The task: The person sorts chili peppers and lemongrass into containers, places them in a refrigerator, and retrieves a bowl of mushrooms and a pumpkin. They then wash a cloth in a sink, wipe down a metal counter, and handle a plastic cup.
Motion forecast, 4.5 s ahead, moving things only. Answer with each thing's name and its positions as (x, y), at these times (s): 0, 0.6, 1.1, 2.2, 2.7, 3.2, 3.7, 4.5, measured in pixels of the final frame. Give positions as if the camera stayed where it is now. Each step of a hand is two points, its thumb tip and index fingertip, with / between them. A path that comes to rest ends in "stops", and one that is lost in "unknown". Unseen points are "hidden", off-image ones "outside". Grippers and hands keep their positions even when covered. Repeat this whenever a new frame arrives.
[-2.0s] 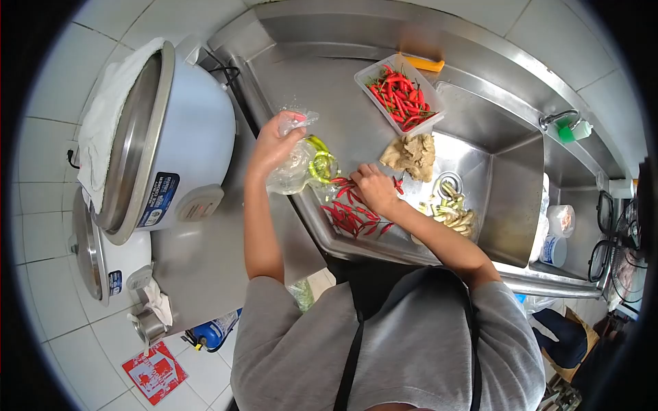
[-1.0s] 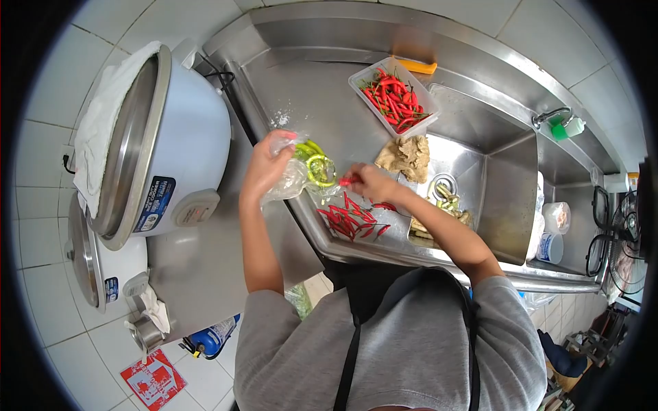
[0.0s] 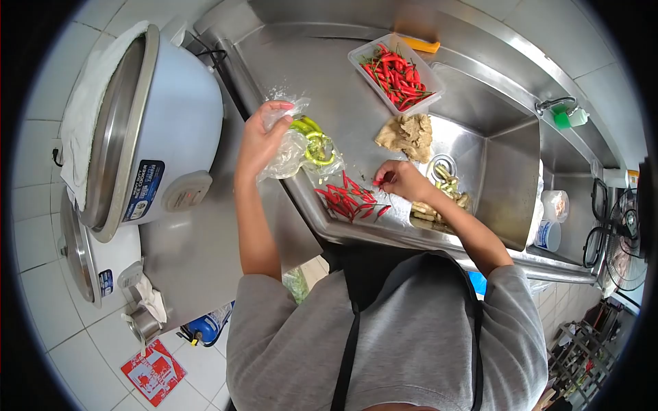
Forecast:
small crumpled clear plastic bag: (284, 148) (279, 154) (278, 157) (282, 165) (284, 167) (285, 168) (285, 169) (280, 170)
large handful of red chilies: (347, 199) (347, 199) (347, 199) (347, 199) (347, 199) (335, 202) (334, 197) (397, 66)
few red chilies: (385, 180) (390, 171) (385, 163) (360, 129) hidden hidden hidden hidden
left hand: (288, 116)/(290, 106) (281, 123)/(282, 116) (279, 126)/(280, 118) (284, 134)/(284, 127) (290, 135)/(289, 127) (290, 138)/(290, 131) (292, 137)/(291, 129) (285, 137)/(285, 131)
right hand: (386, 186)/(380, 178) (387, 159)/(382, 161) (380, 154)/(379, 153) (370, 130)/(364, 127) (376, 185)/(373, 180) (341, 191)/(338, 180) (335, 203)/(332, 190) (397, 68)/(405, 59)

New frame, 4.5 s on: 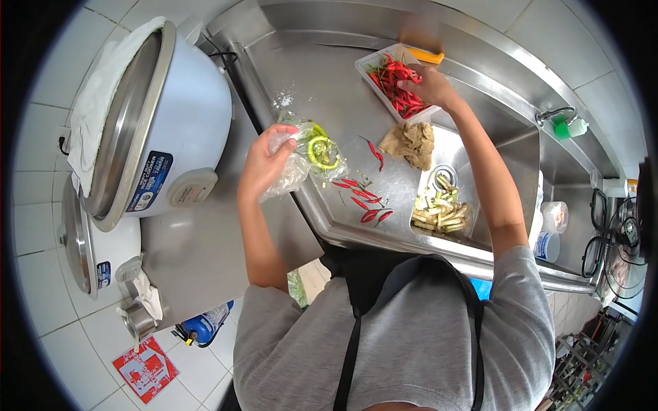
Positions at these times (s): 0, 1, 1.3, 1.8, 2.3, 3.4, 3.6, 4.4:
small crumpled clear plastic bag: (287, 170) (298, 183) (294, 188) (325, 193) (324, 193) (320, 197) (321, 187) (357, 101)
small handful of red chilies: (373, 214) (373, 214) (373, 214) (373, 214) (373, 214) (367, 219) (364, 212) (386, 164)
left hand: (293, 138)/(294, 132) (319, 158)/(317, 148) (315, 162)/(310, 155) (357, 202)/(362, 189) (351, 202)/(354, 192) (344, 187)/(340, 177) (343, 172)/(338, 163) (381, 81)/(379, 68)
right hand: (402, 77)/(410, 69) (349, 182)/(349, 179) (351, 168)/(353, 163) (403, 87)/(404, 88) (368, 187)/(370, 180) (383, 225)/(373, 219) (373, 216)/(367, 210) (382, 174)/(381, 169)

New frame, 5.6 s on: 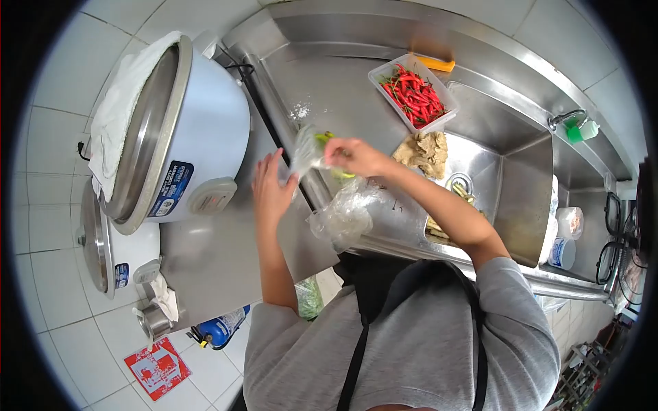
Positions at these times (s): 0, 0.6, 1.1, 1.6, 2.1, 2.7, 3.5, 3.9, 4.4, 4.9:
larger clear plastic produce bag: (317, 152) (363, 154) (356, 142) (347, 136) (364, 152) (391, 146) (402, 127) (399, 124) (380, 130) (374, 127)
bunch of long green chilies: (331, 152) (386, 160) (380, 170) (373, 161) (366, 152) (368, 144) (371, 135) (378, 126) (426, 111) (434, 115)
left hand: (280, 165)/(277, 158) (337, 128)/(337, 115) (332, 128)/(338, 120) (316, 125)/(326, 122) (332, 146)/(334, 131) (376, 150)/(367, 117) (360, 113)/(357, 105) (342, 108)/(342, 105) (319, 123)/(311, 118) (348, 115)/(345, 114)
right hand: (331, 162)/(328, 157) (375, 131)/(378, 130) (374, 107)/(375, 113) (372, 137)/(374, 123) (374, 151)/(375, 151) (374, 148)/(369, 134) (368, 130)/(359, 126) (385, 131)/(380, 114) (417, 108)/(409, 107) (435, 108)/(427, 107)

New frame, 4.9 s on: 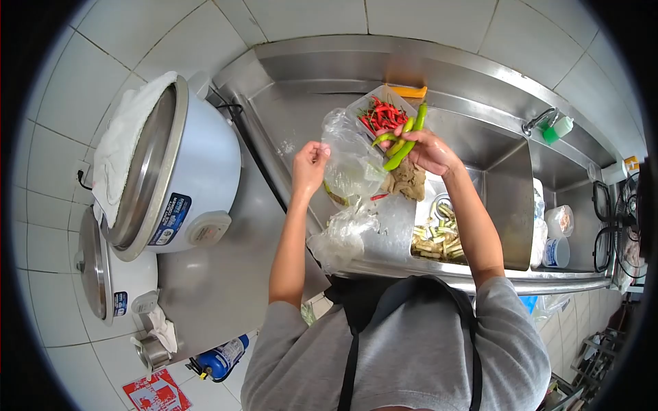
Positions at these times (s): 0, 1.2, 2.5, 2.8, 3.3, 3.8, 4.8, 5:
small crumpled clear plastic bag: (343, 234) (343, 234) (343, 234) (343, 234) (343, 234) (343, 234) (364, 170) (355, 173)
larger clear plastic produce bag: (352, 157) (370, 168) (361, 172) (355, 163) (347, 166) (308, 128) (301, 138) (321, 140)
bunch of long green chilies: (402, 139) (388, 126) stops
left hand: (328, 148)/(326, 147) (360, 150)/(362, 142) (331, 154)/(335, 158) (319, 151)/(326, 151) (313, 148)/(319, 147) (272, 146)/(281, 142) (260, 163)/(270, 154) (312, 163)/(302, 155)
right hand: (403, 133)/(396, 133) (354, 165)/(353, 157) (350, 160)/(349, 142) (349, 164)/(351, 151) (354, 167)/(354, 160) (401, 96)/(402, 94) (374, 184)/(369, 166) (349, 181)/(348, 143)

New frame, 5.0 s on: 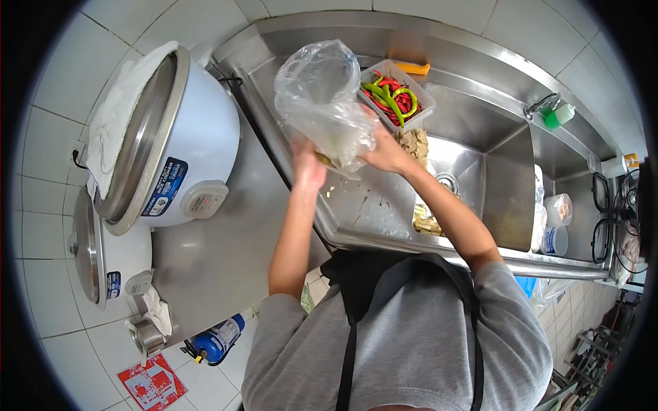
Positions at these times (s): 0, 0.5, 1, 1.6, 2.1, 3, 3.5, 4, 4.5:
small crumpled clear plastic bag: (360, 134) (358, 133) (356, 202) (420, 210) (496, 216) (527, 203) (540, 210) (572, 296) (573, 282)
larger clear plastic produce bag: (324, 106) (333, 138) (335, 193) (408, 216) (497, 224) (526, 208) (536, 215) (570, 296) (571, 281)
left hand: (314, 130)/(304, 123) (304, 157)/(303, 145) (340, 185)/(330, 168) (391, 226)/(379, 207) (494, 223)/(495, 220) (422, 186)/(420, 187) (436, 95)/(430, 88) (542, 172)/(540, 166) (553, 241)/(558, 228)
right hand: (353, 145)/(352, 107) (354, 140)/(353, 132) (353, 216)/(343, 205) (419, 219)/(415, 196) (494, 203)/(486, 207) (532, 194)/(525, 200) (547, 207)/(537, 208) (574, 293)/(574, 291) (569, 281)/(575, 282)

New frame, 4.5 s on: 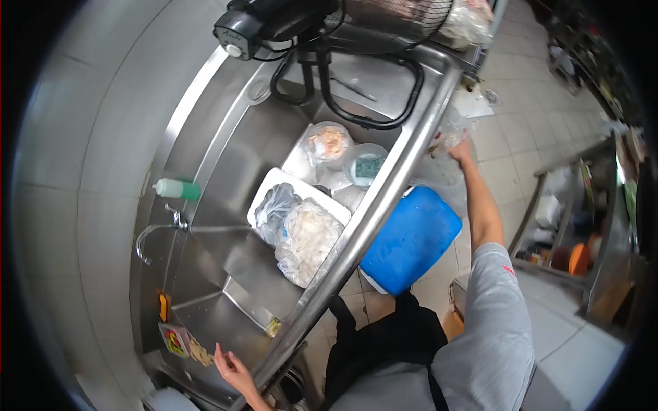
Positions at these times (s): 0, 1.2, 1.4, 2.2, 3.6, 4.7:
clear plastic chili container: (175, 340) (175, 340) (175, 340) (175, 340) (186, 397) outside
beige cloth: (200, 352) (195, 350) (202, 351) (232, 378) (170, 334) (210, 385)
bunch of long green chilies: (174, 342) (174, 342) (174, 342) (174, 342) (190, 402) outside
large handful of red chilies: (175, 340) (175, 340) (175, 340) (175, 340) (184, 393) outside
left hand: (229, 352)/(218, 343) (198, 356)/(189, 354) (203, 357)/(196, 354) (237, 387)/(233, 383) outside/(196, 404) outside
right hand: (446, 142)/(455, 125) (476, 282)/(476, 283) (457, 311)/(458, 309) (260, 383)/(261, 375) (173, 336)/(167, 334) (229, 393)/(229, 396)

